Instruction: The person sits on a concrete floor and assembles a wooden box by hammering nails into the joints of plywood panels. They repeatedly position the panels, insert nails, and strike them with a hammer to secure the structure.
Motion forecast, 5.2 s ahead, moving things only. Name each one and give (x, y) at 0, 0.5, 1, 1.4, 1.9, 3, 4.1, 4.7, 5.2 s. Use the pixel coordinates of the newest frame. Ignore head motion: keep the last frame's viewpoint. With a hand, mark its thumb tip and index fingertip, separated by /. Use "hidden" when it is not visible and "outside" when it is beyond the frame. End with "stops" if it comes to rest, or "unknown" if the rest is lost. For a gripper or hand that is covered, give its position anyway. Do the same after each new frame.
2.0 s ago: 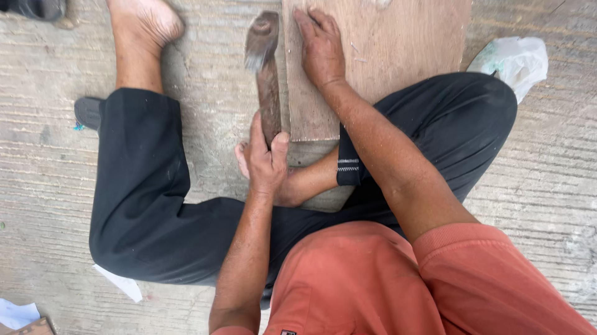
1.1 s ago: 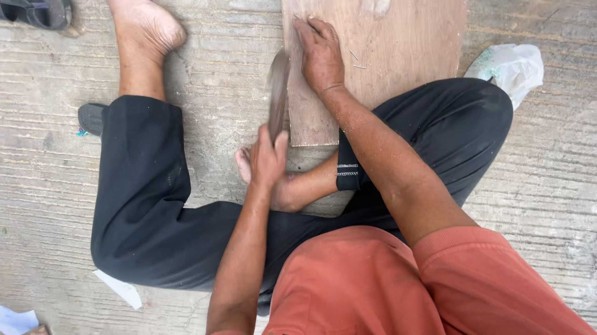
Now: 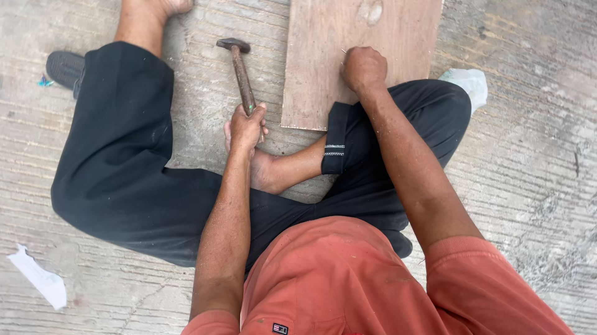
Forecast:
hammer with wooden handle: (243, 80) (242, 84) (243, 87) (245, 87) (245, 88) (244, 87) (280, 100) (277, 95) (267, 89)
left hand: (264, 105)/(259, 110) (263, 105)/(259, 110) (262, 107)/(261, 112) (265, 107)/(264, 109) (266, 109)/(265, 111) (262, 107)/(263, 110) (279, 138)/(267, 125) (278, 138)/(265, 121) (272, 136)/(257, 119)
right hand: (348, 66)/(353, 67) (334, 70)/(338, 63) (293, 65)/(293, 61) (291, 69)/(290, 65) (301, 62)/(294, 59) (289, 71)/(289, 68) (292, 76)/(292, 49) (300, 77)/(297, 48) (309, 73)/(300, 49)

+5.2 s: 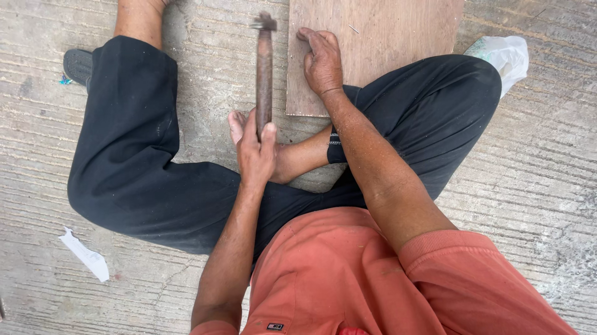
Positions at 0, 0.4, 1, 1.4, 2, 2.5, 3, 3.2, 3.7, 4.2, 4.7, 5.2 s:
hammer with wooden handle: (264, 78) (275, 82) (280, 92) (292, 86) (251, 89) (244, 106) (244, 105) (245, 106) (245, 110) (249, 117) stops
small metal nail: (353, 29) (353, 29) (353, 29) (353, 29) hidden hidden hidden (305, 94) (298, 90) (290, 86) (289, 91) (288, 94)
left hand: (270, 129)/(256, 110) (277, 133)/(266, 114) (280, 132)/(269, 117) (284, 133)/(270, 118) (259, 129)/(254, 120) (262, 125)/(264, 124) (263, 123)/(265, 127) (264, 122)/(265, 126) (264, 125)/(265, 128) (266, 132)/(267, 131) stops
right hand: (314, 55)/(302, 29) (315, 53)/(302, 30) (315, 51)/(301, 32) (316, 48)/(302, 29) (329, 46)/(323, 32) (353, 35)/(360, 30) (315, 77)/(311, 74) (305, 95)/(299, 84) (300, 88)/(298, 85) (292, 89)/(290, 84) (290, 93)/(289, 90) (289, 95)/(288, 93)

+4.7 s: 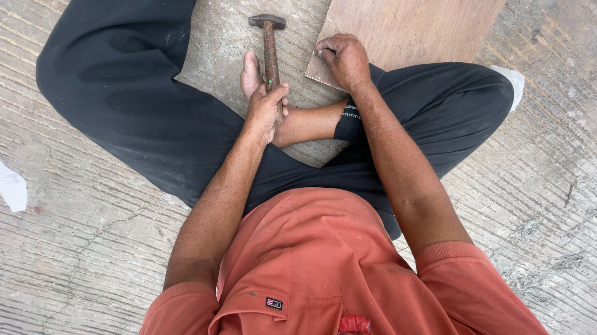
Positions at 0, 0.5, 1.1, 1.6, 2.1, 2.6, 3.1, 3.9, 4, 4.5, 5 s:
hammer with wooden handle: (271, 60) (271, 60) (295, 86) (297, 80) (294, 80) (300, 76) (306, 84) (302, 78) (294, 69) (306, 84) (300, 76)
left hand: (285, 82)/(286, 84) (285, 82)/(283, 82) (293, 136)/(278, 112) (294, 131)/(281, 107) (292, 135)/(279, 111) (296, 129)/(283, 104) (298, 123)/(286, 104) (299, 126)/(287, 115) (297, 127)/(284, 108) (301, 125)/(285, 107) (293, 119)/(280, 111)
right hand: (319, 52)/(319, 49) (318, 54)/(317, 51) (318, 57)/(317, 19) (319, 57)/(320, 16) (324, 76)/(332, 23) (324, 84)/(332, 24) (323, 83)/(334, 23) (326, 83)/(334, 23) (325, 84)/(334, 25) (329, 78)/(334, 21) (348, 62)/(347, 20)

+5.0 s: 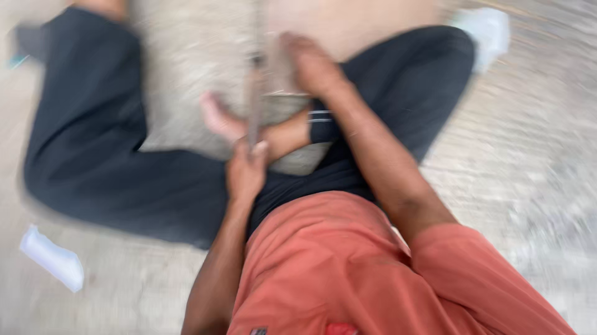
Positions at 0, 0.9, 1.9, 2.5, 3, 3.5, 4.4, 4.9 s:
hammer with wooden handle: (255, 100) (239, 114) (238, 111) (234, 108) (236, 103) (237, 103) (241, 104) (238, 39)
left hand: (260, 144)/(249, 139) (258, 135)/(258, 139) (258, 134)/(259, 138) (257, 132)/(257, 132) (261, 133)/(259, 128) (262, 131)/(258, 134) (267, 134)/(261, 135) (256, 96)/(234, 78)
right hand: (297, 70)/(279, 32) (450, 49)/(454, 42) (472, 41)/(474, 39) outside outside outside outside outside

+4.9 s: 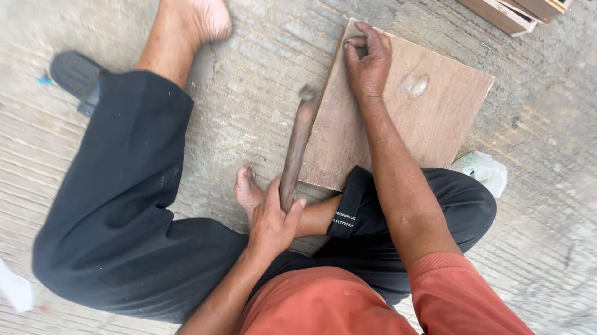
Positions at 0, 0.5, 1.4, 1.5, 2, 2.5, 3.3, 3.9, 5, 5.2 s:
hammer with wooden handle: (298, 145) (345, 71) (354, 64) (355, 65) (347, 70) (338, 66) (342, 77) (278, 82) (237, 143) (237, 143)
shallow plywood box: (394, 117) (394, 117) (394, 117) (394, 117) (394, 117) (394, 117) (394, 117) (394, 117) (394, 133) (408, 157)
left hand: (301, 201)/(283, 176) (325, 121)/(310, 104) (326, 129)/(308, 102) (327, 119)/(313, 95) (323, 118)/(306, 100) (320, 127)/(306, 106) (318, 122)/(303, 110) (269, 119)/(258, 117) (301, 192)/(291, 190) (306, 206)/(294, 191)
right hand: (349, 47)/(358, 26) (346, 45)/(364, 16) (368, 13)/(375, 9) (369, 9)/(373, 13) (374, 4)/(379, 11) (376, 5)/(377, 10) (374, 7)/(377, 12) (378, 19)/outside (557, 179)/outside (567, 225)/outside

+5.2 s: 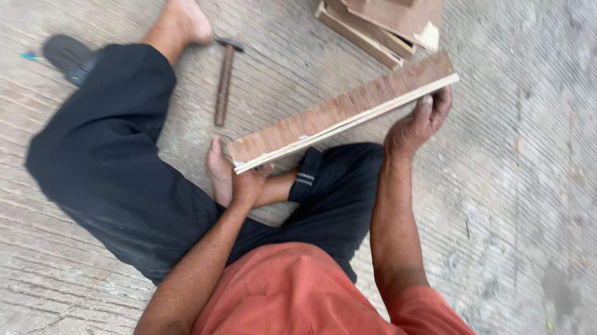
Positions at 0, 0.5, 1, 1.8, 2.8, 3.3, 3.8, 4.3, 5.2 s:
shallow plywood box: (343, 114) (352, 139) (375, 146) (351, 142) (382, 121) (344, 105) (310, 109) (290, 73) (315, 103)
left hand: (270, 165)/(260, 153) (263, 168)/(243, 153) (240, 157)/(235, 150) (281, 194)/(281, 171) (327, 138)/(329, 132) (314, 130)/(311, 114) (279, 114)/(268, 90) (282, 109)/(260, 70) (264, 113)/(256, 100)
right hand: (426, 97)/(442, 79) (428, 114)/(447, 94) (441, 134)/(435, 109) (434, 123)/(421, 101) (463, 102)/(446, 74) (444, 81)/(443, 65) unknown

